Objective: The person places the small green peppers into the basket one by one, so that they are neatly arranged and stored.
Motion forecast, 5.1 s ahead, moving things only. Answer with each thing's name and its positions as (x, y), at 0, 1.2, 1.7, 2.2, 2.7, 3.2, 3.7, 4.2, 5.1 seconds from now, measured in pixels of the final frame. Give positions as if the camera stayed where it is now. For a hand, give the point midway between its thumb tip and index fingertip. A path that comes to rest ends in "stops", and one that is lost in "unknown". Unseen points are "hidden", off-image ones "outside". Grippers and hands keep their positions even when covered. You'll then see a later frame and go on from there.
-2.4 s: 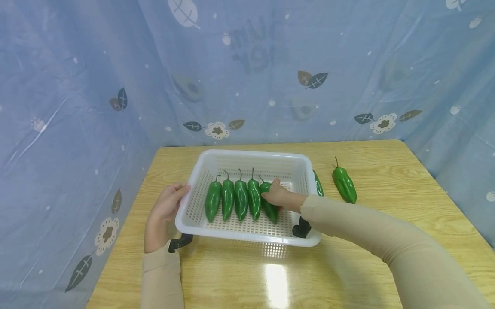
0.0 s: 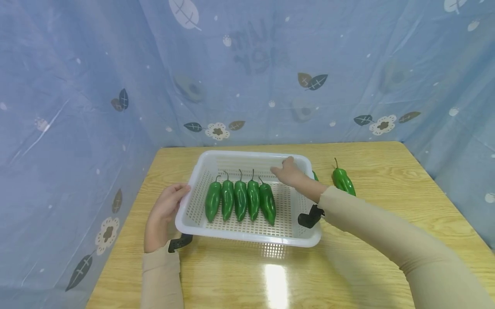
small green pepper: (344, 184) (344, 184) (348, 181) (348, 182) (348, 183) (350, 182) (354, 174) (342, 163) (297, 154)
right hand: (281, 164) (343, 159) (349, 172) (351, 177) (349, 177) (350, 177) (354, 167) (344, 156) (297, 147)

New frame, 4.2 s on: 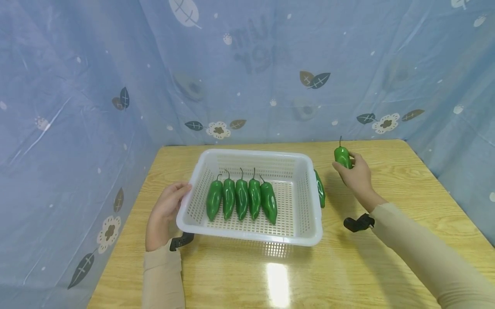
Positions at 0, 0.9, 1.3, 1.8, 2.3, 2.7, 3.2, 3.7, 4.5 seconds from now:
small green pepper: (344, 163) (298, 153) (282, 174) (282, 183) (283, 191) (282, 195) (282, 198) (281, 201) (281, 203)
right hand: (346, 155) (298, 146) (280, 166) (281, 176) (282, 185) (281, 186) (282, 187) (279, 190) (280, 186)

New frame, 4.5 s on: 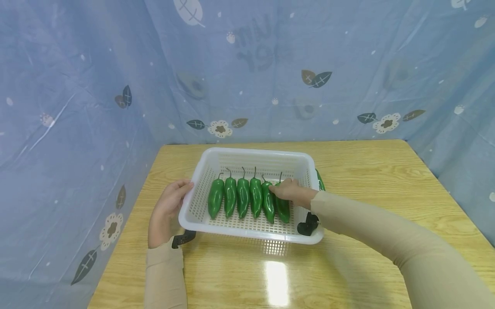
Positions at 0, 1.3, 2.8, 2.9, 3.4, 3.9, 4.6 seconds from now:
small green pepper: (321, 184) (321, 184) (321, 186) (321, 186) (321, 185) (322, 183) (333, 169)
right hand: (282, 185) (305, 143) (318, 178) (317, 178) (317, 178) (319, 178) (335, 164)

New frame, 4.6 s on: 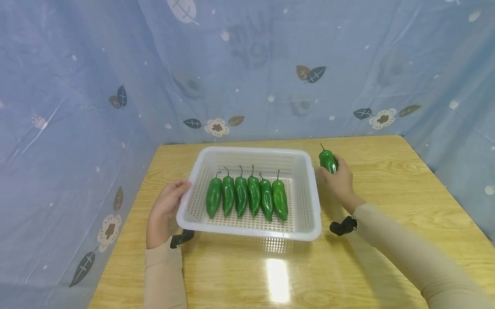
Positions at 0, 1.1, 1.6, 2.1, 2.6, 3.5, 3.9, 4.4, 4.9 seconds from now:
small green pepper: (330, 166) (292, 162) (286, 171) (289, 174) (289, 180) (289, 195) (289, 196) (289, 198) (290, 201)
right hand: (332, 161) (292, 153) (286, 164) (291, 166) (293, 172) (291, 188) (291, 187) (290, 186) (287, 186)

